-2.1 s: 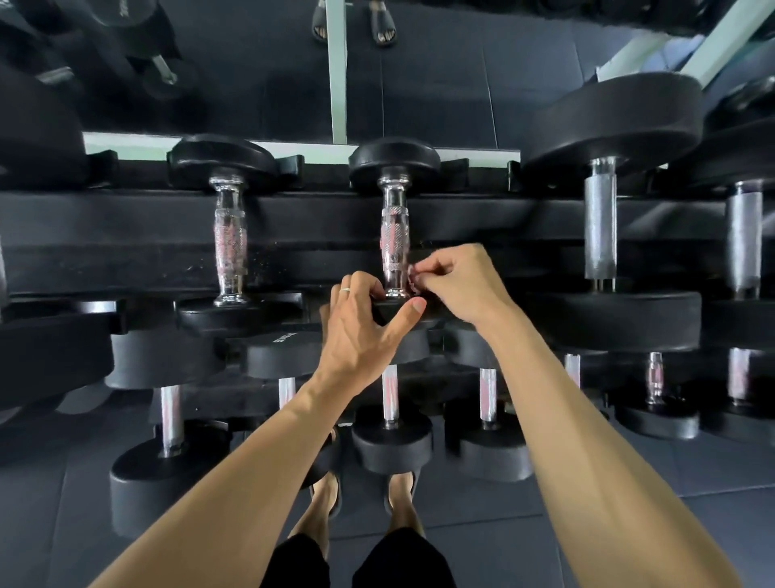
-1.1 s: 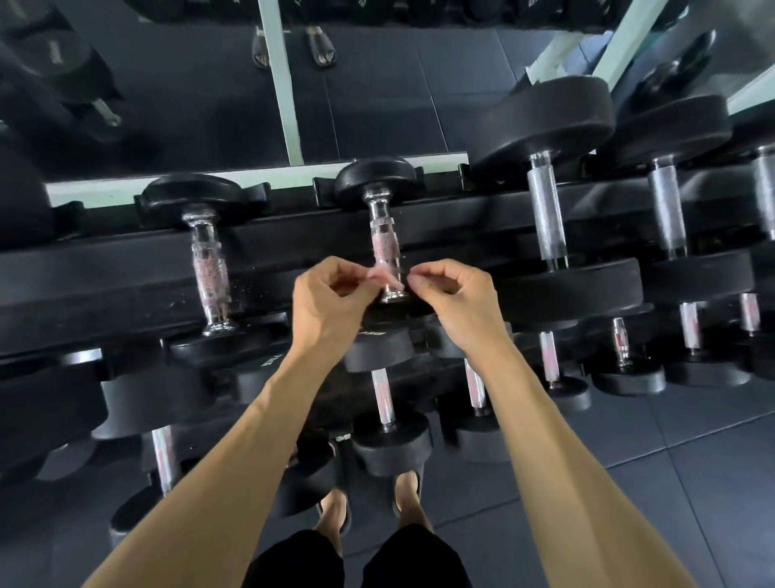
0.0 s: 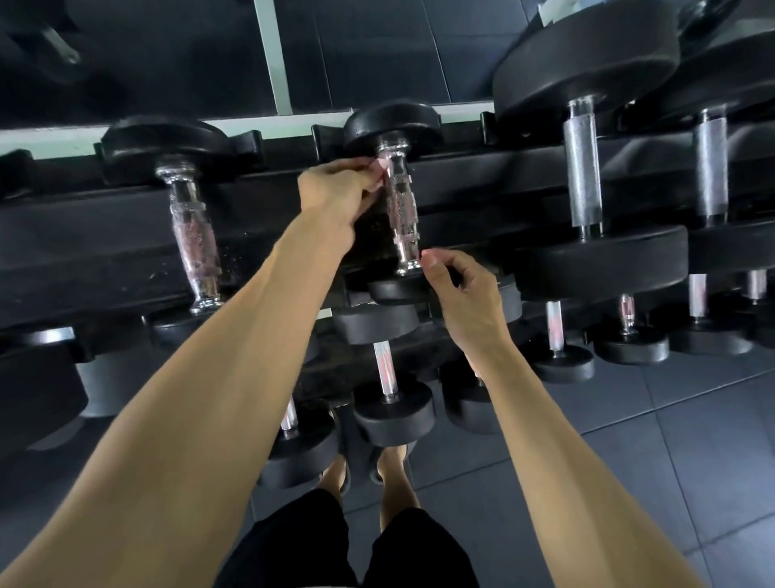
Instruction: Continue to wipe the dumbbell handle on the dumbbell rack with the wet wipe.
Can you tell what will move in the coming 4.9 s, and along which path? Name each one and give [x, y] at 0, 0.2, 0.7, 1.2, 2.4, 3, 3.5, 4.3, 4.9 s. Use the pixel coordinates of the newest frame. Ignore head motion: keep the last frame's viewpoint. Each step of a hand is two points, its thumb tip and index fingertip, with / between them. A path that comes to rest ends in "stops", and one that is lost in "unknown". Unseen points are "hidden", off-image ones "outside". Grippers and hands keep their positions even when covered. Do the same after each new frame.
small pink-stained wet wipe: [381, 166] [387, 218] [393, 222] [389, 205] [408, 246] [401, 206] [400, 175] [410, 170] [414, 185]
left hand: [385, 178]/[375, 166] [392, 225]/[384, 217] [402, 234]/[392, 226] [403, 218]/[390, 211] [415, 250]/[403, 248] [407, 207]/[395, 199] [406, 176]/[399, 171] [409, 172]/[414, 166] [409, 177]/[420, 176]
right hand: [425, 255]/[418, 255] [428, 255]/[421, 252] [426, 255]/[420, 254] [427, 255]/[418, 256] [429, 254]/[427, 254] [436, 252]/[432, 254] [424, 259]/[429, 245] [424, 266]/[427, 246] [430, 275]/[429, 248]

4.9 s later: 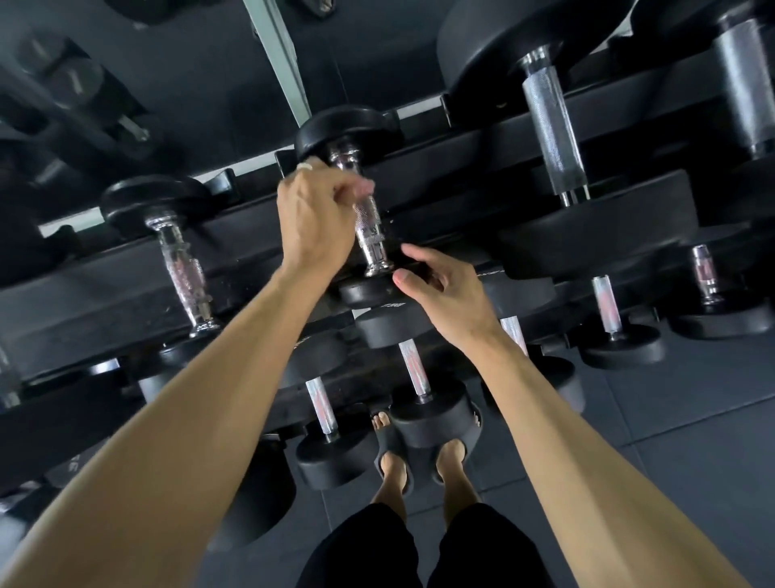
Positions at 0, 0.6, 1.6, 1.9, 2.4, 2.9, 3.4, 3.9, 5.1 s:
small pink-stained wet wipe: [363, 188] [363, 186] [385, 223] [385, 254] [387, 248] [356, 236] [333, 194] [347, 198] [360, 241]
left hand: [356, 182]/[368, 178] [364, 203]/[365, 177] [379, 229]/[388, 223] [385, 245]/[395, 243] [383, 252]/[397, 248] [348, 241]/[354, 235] [345, 188]/[338, 193] [349, 201]/[348, 193] [363, 245]/[362, 244]

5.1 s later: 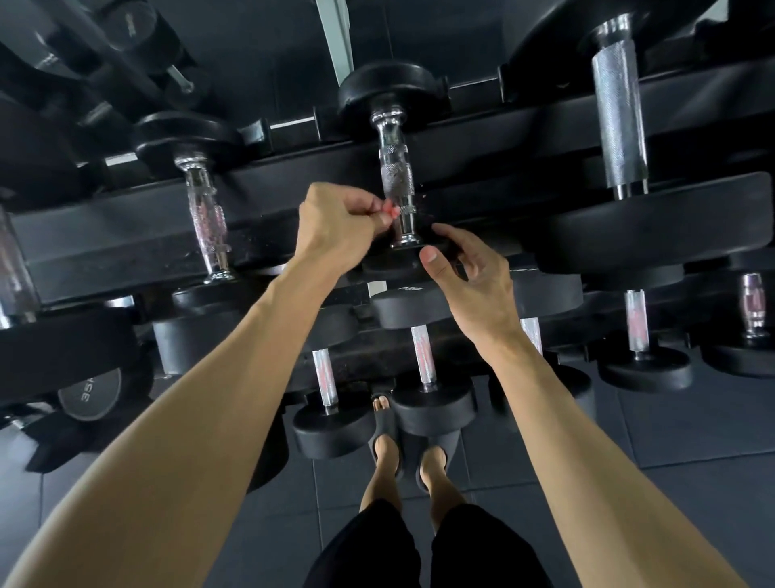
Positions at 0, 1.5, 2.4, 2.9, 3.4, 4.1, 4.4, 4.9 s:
small pink-stained wet wipe: [390, 210] [328, 229] [314, 239] [182, 274] [208, 233] [214, 179] [201, 224] [194, 228]
left hand: [393, 215]/[392, 214] [334, 220]/[327, 230] [319, 232]/[316, 239] [184, 278]/[179, 277] [178, 243]/[188, 237] [208, 271]/[208, 281] [184, 274]/[194, 278] [206, 284]/[197, 281]
right hand: [419, 251]/[427, 228] [394, 201]/[386, 171] [401, 201]/[384, 213] [198, 277]/[183, 280] [215, 241]/[208, 241] [209, 166]/[206, 186] [192, 226]/[210, 246] [192, 225]/[195, 238]

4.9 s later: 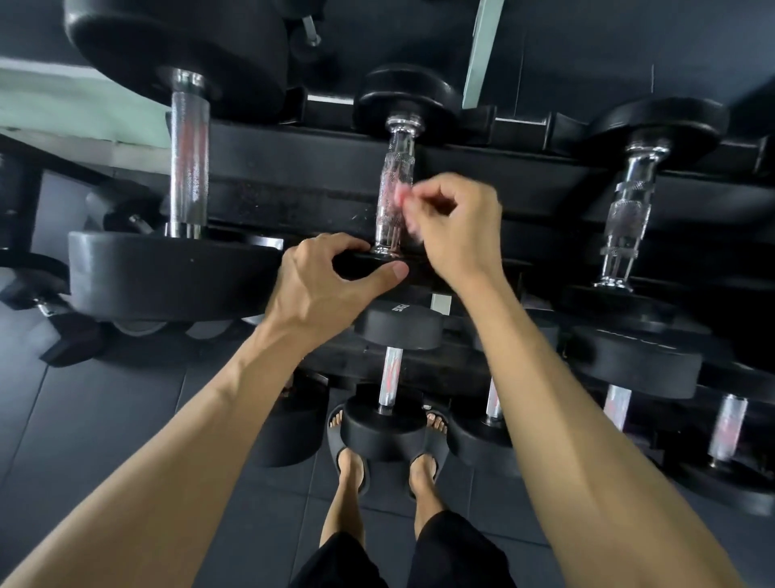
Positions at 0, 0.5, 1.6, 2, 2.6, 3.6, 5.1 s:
small pink-stained wet wipe: [403, 198] [414, 203] [399, 203] [393, 221] [401, 175] [397, 217] [400, 154]
left hand: [402, 261]/[376, 252] [426, 263]/[392, 254] [379, 259]/[374, 239] [371, 262]/[366, 243] [381, 258]/[374, 241] [403, 232]/[408, 185] [397, 171]/[404, 152]
right hand: [400, 194]/[401, 208] [411, 194]/[409, 199] [398, 211]/[389, 208] [393, 236]/[384, 229] [401, 191]/[394, 172] [408, 229]/[396, 216] [412, 256]/[425, 251]

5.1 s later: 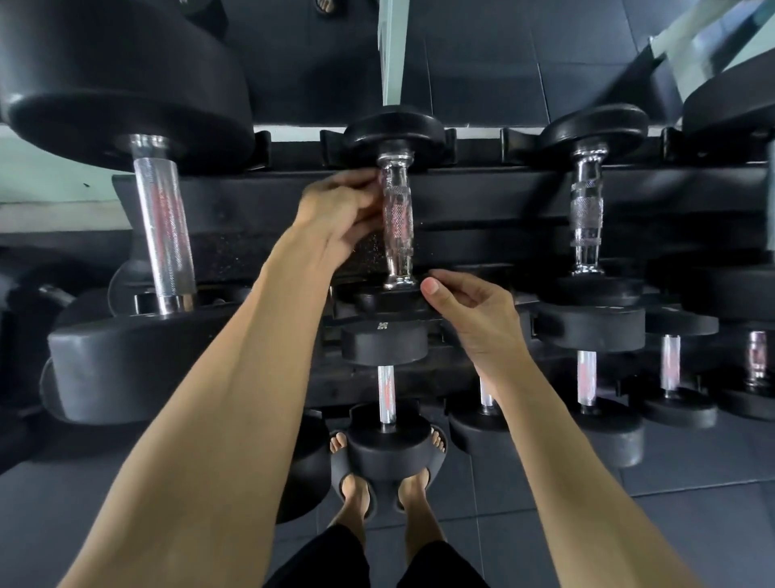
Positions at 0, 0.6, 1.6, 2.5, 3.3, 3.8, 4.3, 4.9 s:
small pink-stained wet wipe: [379, 184] [380, 243] [383, 241] [380, 200] [386, 240] [385, 233] [397, 191] [406, 175]
left hand: [379, 201]/[382, 182] [380, 249]/[388, 232] [389, 245]/[383, 234] [388, 209]/[380, 201] [394, 251]/[381, 241] [406, 245]/[387, 234] [413, 195]/[399, 189] [415, 191]/[425, 183]

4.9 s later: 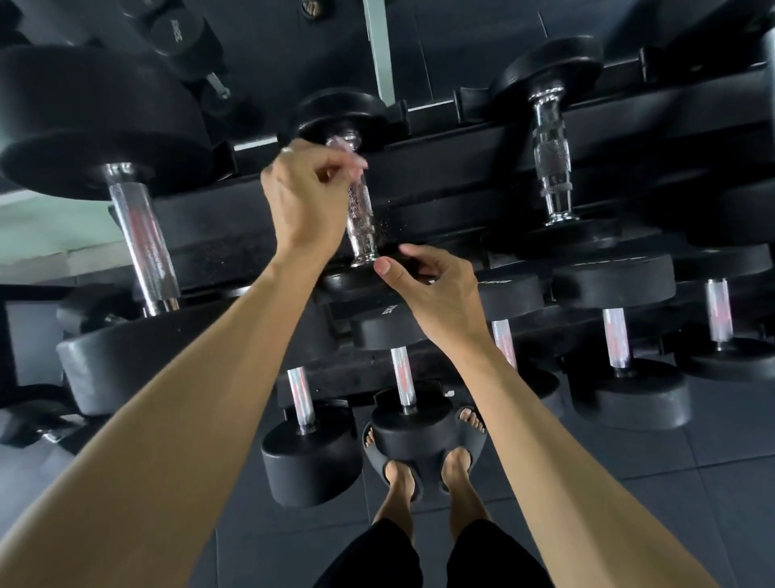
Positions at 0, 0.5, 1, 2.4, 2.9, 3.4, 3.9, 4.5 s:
small pink-stained wet wipe: [348, 155] [382, 201] [365, 203] [385, 214] [292, 273] [180, 283] [148, 242] [159, 217]
left hand: [361, 169]/[366, 160] [379, 195]/[381, 198] [358, 204]/[360, 199] [379, 215]/[384, 213] [294, 282]/[297, 276] [180, 282]/[176, 275] [101, 292]/[110, 296] [96, 301]/[119, 321]
right hand: [379, 258]/[399, 244] [380, 266]/[399, 247] [382, 268]/[399, 244] [388, 286]/[407, 240] [340, 293]/[347, 246] [178, 299]/[178, 281] [144, 242]/[149, 238] [161, 230]/[157, 224]

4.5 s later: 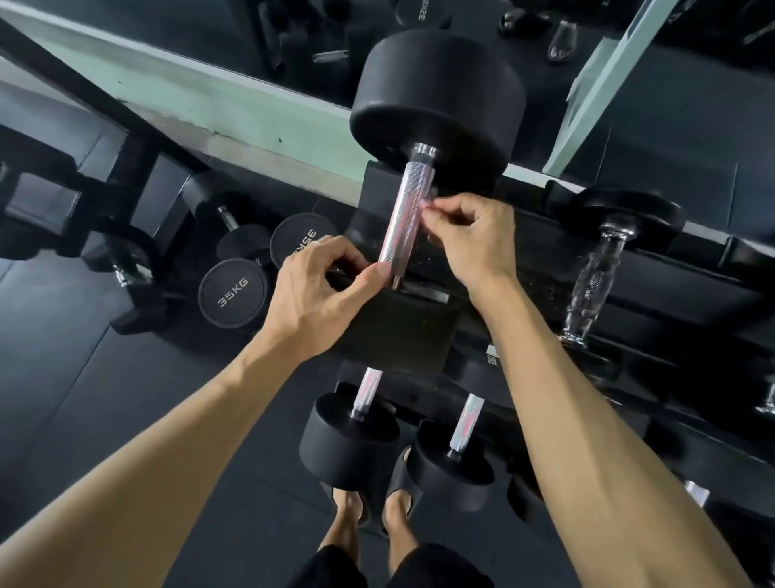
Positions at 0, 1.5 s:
small pink-stained wet wipe: [427, 204] [418, 243]
right hand: [420, 215]/[421, 208] [412, 260]/[417, 250]

